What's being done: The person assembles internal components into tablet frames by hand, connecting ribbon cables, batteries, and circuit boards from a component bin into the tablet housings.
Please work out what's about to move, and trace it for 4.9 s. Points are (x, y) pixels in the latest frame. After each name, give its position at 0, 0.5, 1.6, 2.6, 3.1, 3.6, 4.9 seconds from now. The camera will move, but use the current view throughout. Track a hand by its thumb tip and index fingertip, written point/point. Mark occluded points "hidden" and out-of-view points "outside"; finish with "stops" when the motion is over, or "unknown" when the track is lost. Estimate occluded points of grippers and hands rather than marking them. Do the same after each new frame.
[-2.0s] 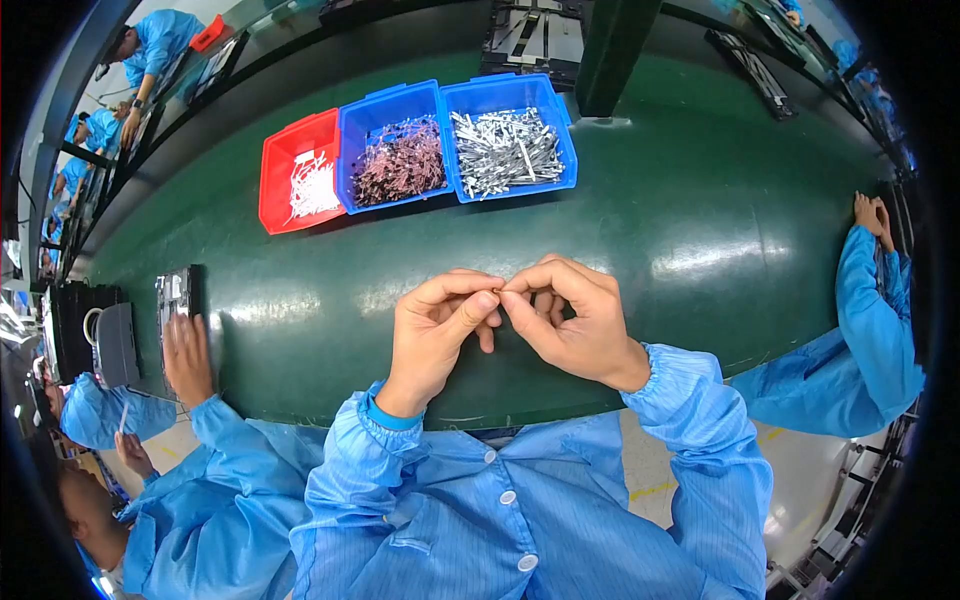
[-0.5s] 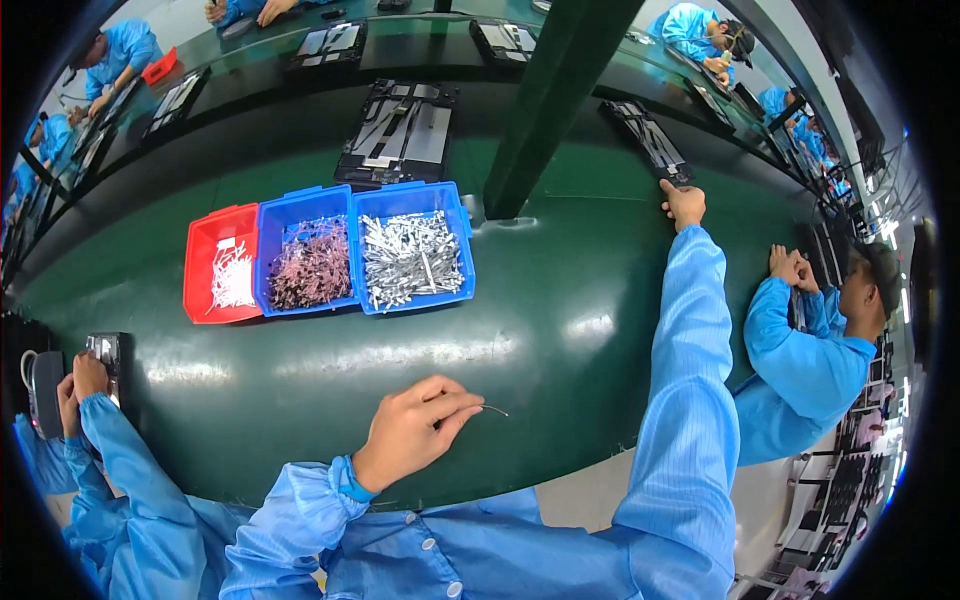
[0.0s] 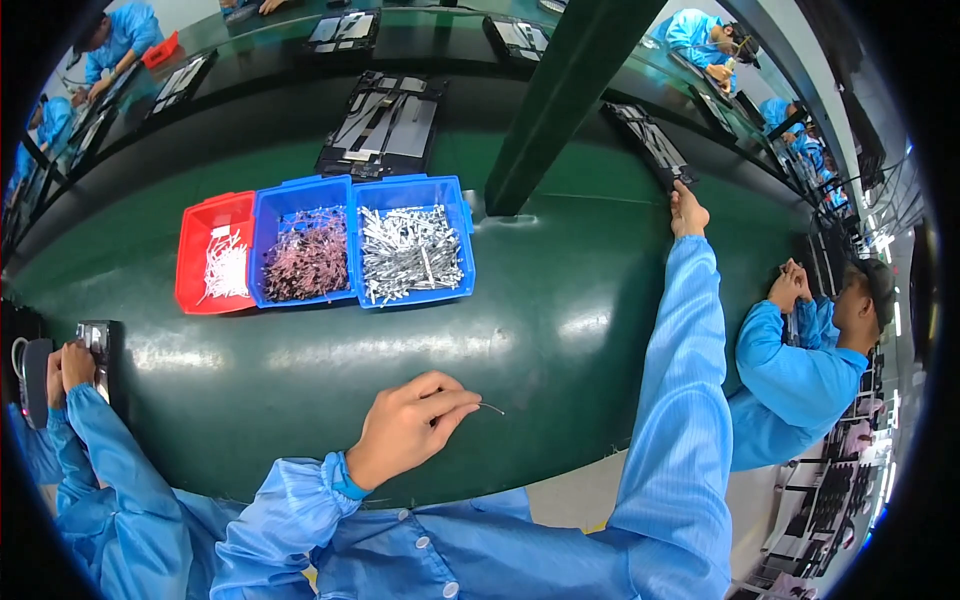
black open tablet frame: (650, 144) (586, 296) (426, 466) (414, 492) (422, 473) (425, 465) (428, 464)
thin small flex cable: (490, 406) (479, 403) (439, 469) (383, 441) (368, 420) stops
left hand: (471, 408)/(476, 398) (460, 409)/(465, 397) (427, 476)/(427, 466) (368, 444)/(358, 413) (358, 421)/(356, 419) stops
right hand: (679, 181)/(678, 189) (593, 373)/(598, 393) (488, 436)/(509, 403) (402, 447)/(403, 440) (391, 428)/(392, 421) stops

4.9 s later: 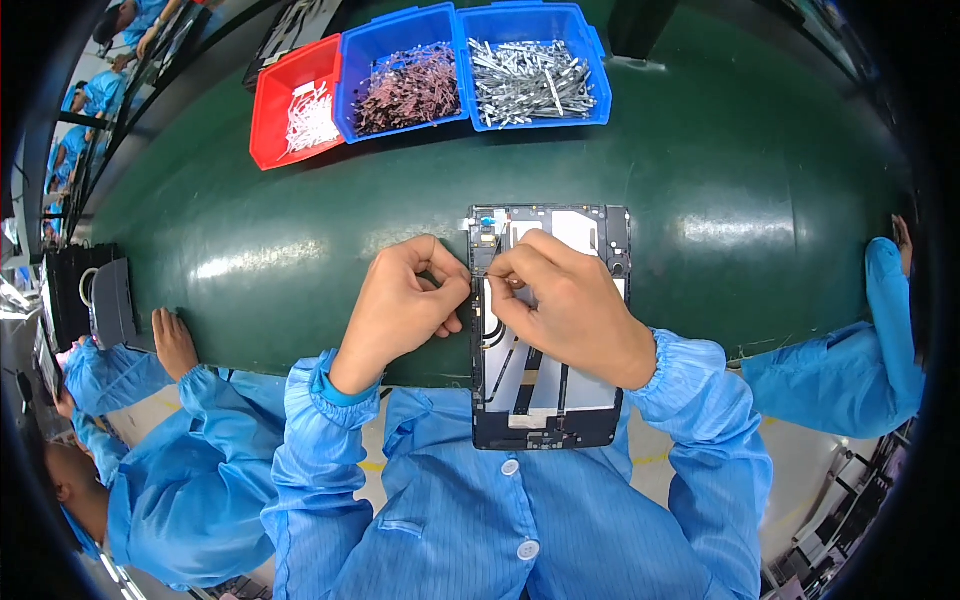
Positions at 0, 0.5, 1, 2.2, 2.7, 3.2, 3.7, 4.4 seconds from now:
silver button strip: hidden hidden (545, 83) (437, 216) (445, 226) (453, 240) (463, 273) (591, 259)
silver button strip: hidden hidden hidden (414, 200) (396, 215) stops
left hand: (463, 282)/(460, 281) (483, 276)/(471, 267) (488, 263)/(472, 265) (428, 221)/(431, 221) (387, 231)/(390, 232) (437, 250)/(436, 247) (446, 271)/(456, 267) (381, 210)/(390, 210)
right hand: (503, 291)/(504, 279) (519, 270)/(527, 265) (557, 88)/(575, 93) (445, 198)/(452, 201) (470, 206)/(471, 207) (477, 233)/(477, 235) (482, 281)/(482, 267) (599, 247)/(605, 249)

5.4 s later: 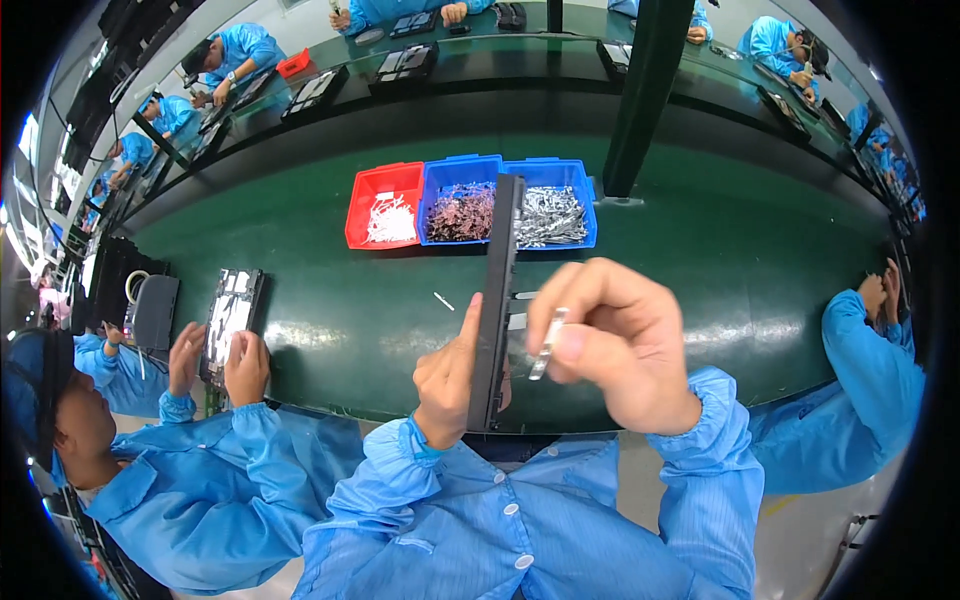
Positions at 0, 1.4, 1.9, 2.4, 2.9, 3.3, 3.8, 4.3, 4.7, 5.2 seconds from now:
black open tablet frame: (497, 300) (500, 300) (501, 299) (507, 299) (472, 299) (588, 343) (686, 198) (666, 135) stops
silver button strip: (547, 343) (518, 361) (520, 356) (537, 351) hidden hidden hidden hidden hidden hidden
left hand: (499, 352)/(479, 304) (517, 357)/(499, 341) (504, 351)/(501, 341) (523, 347)/(487, 299) (490, 355)/(483, 342) (588, 348)/(592, 343) (447, 314)/(437, 288) (438, 300)/(438, 287) (480, 256)/(475, 237) (445, 234)/(450, 221)
right hand: (556, 332)/(562, 330) (521, 363)/(535, 359) (527, 350)/(532, 352) (535, 361)/(538, 318) (626, 335)/(625, 285) (656, 392)/(656, 367) (730, 209)/(727, 215) (708, 186)/(708, 175) (708, 204)/(702, 195) (748, 206)/(752, 200)

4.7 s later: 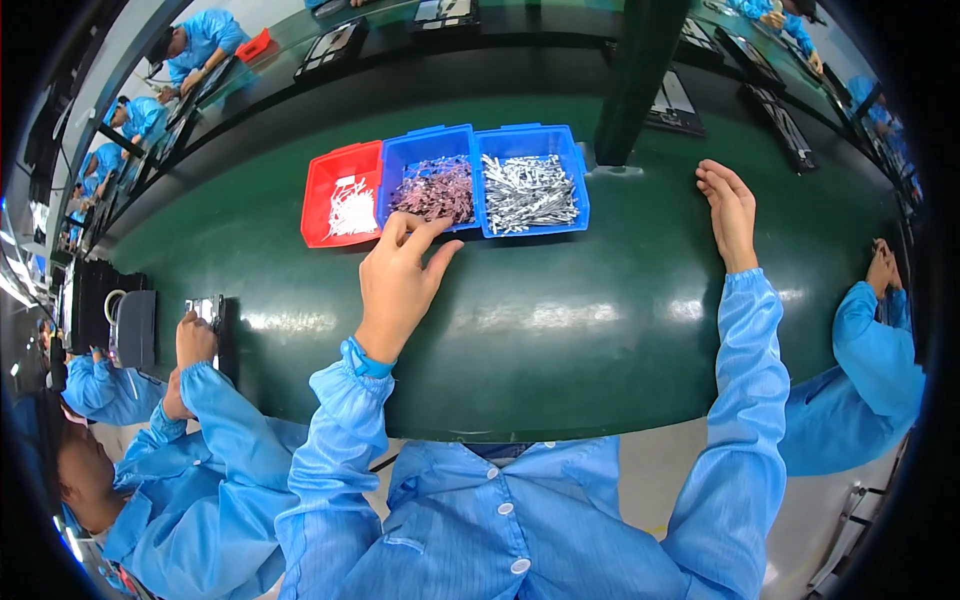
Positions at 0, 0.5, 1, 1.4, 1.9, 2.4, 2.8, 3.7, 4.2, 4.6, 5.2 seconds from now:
black open tablet frame: (780, 127) (780, 127) (780, 127) (773, 109) (745, 130) (627, 350) (596, 360) (533, 394) stops
thin small flex cable: hidden (414, 208) (576, 336) (570, 332) (576, 322) (585, 374) (594, 393) (495, 398) (487, 393) (478, 354) (475, 354)
left hand: (453, 245)/(445, 224) (409, 225)/(413, 209) (559, 340)/(574, 325) (557, 335)/(568, 317) (567, 322)/(574, 307) (578, 380)/(581, 364) (586, 403)/(591, 388) (481, 408)/(483, 388) (471, 397)/(477, 381) (463, 371)/(455, 330) (464, 357)/(461, 355)
right hand: (713, 173)/(706, 162) (755, 174)/(759, 168) (783, 154)/(778, 151) (782, 137)/(779, 143) (751, 155)/(736, 168) (588, 458)/(562, 495) (656, 380)/(668, 344) (501, 420)/(501, 376) (503, 404)/(499, 391) (492, 365)/(494, 357) (496, 363)/(494, 357)

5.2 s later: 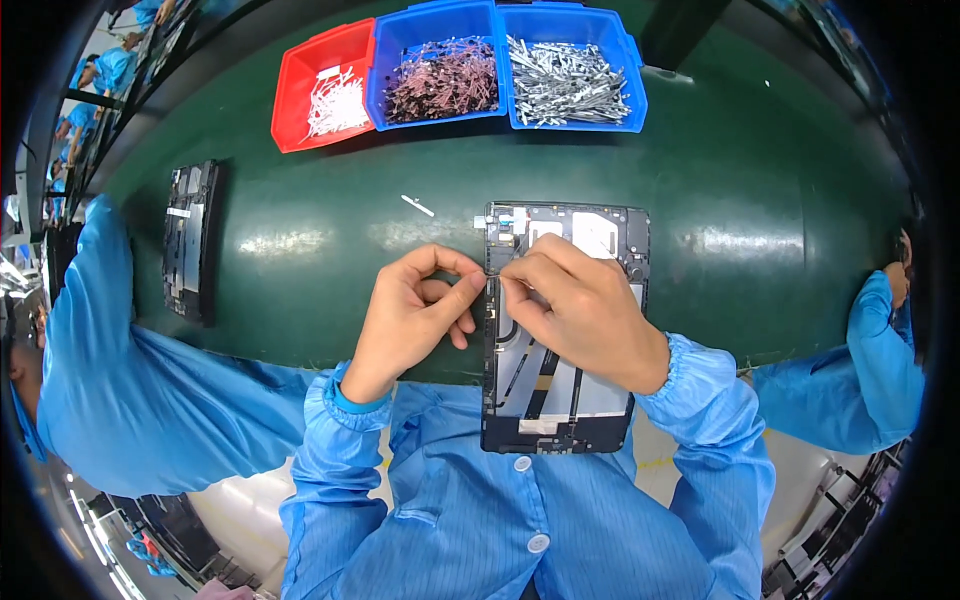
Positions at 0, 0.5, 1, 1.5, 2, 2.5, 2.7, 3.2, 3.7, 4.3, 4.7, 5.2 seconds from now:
black open tablet frame: (566, 328) (566, 328) (566, 328) (566, 328) (566, 328) (559, 331) (561, 332) (561, 332) (561, 332) (561, 332) (565, 332) (551, 353)
silver button strip: (417, 206) (417, 206) (417, 206) (417, 206) (417, 206) (417, 206) (417, 206) (421, 199) (505, 247) (558, 202) (624, 254) (618, 302)
left hand: (479, 279)/(475, 276) (478, 279)/(473, 276) (479, 279)/(470, 281) (472, 282)/(468, 280) (486, 280)/(475, 274) (501, 274)/(489, 263) (444, 241)/(440, 225) (397, 212)/(397, 205) (493, 265)/(488, 253) (355, 120)/(355, 118) (426, 256)/(411, 216) (542, 346)/(551, 331)
right hand: (519, 287)/(518, 280) (514, 290)/(514, 281) (511, 292)/(512, 284) (513, 294)/(514, 286) (532, 288)/(541, 285) (553, 217)/(557, 215) (594, 156)/(599, 159) (576, 181)/(580, 180) (524, 260)/(525, 242) (570, 214)/(571, 207) (634, 242)/(635, 244) (636, 292)/(640, 291)

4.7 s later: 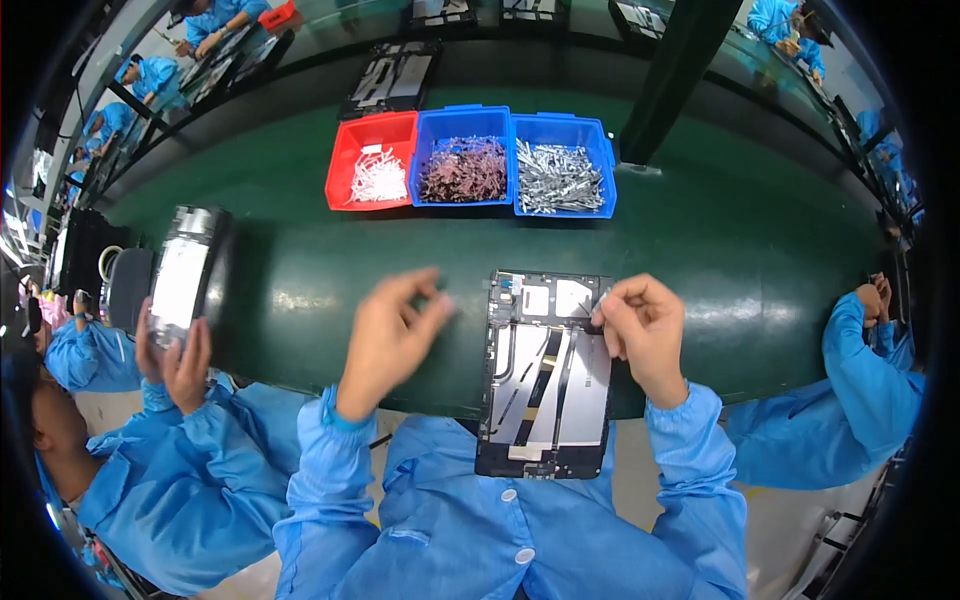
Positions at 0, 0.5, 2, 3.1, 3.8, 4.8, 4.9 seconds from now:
black open tablet frame: (549, 375) (537, 392) (467, 276) (474, 278) (484, 282) (715, 272) (724, 257)
silver button strip: (595, 310) (590, 344) (504, 371) (515, 367) (534, 365) hidden hidden
left hand: (441, 309)/(431, 277) (530, 376)/(537, 369) (491, 345)/(472, 337) (487, 337)/(477, 330) (494, 343)/(467, 291) (571, 351)/(559, 297) (563, 354)/(552, 306)
right hand: (604, 301)/(605, 303) (604, 337)/(607, 337) (510, 370)/(517, 366) (522, 349)/(522, 341) (531, 365)/(531, 313) (744, 352)/(724, 346) (754, 313)/(741, 319)

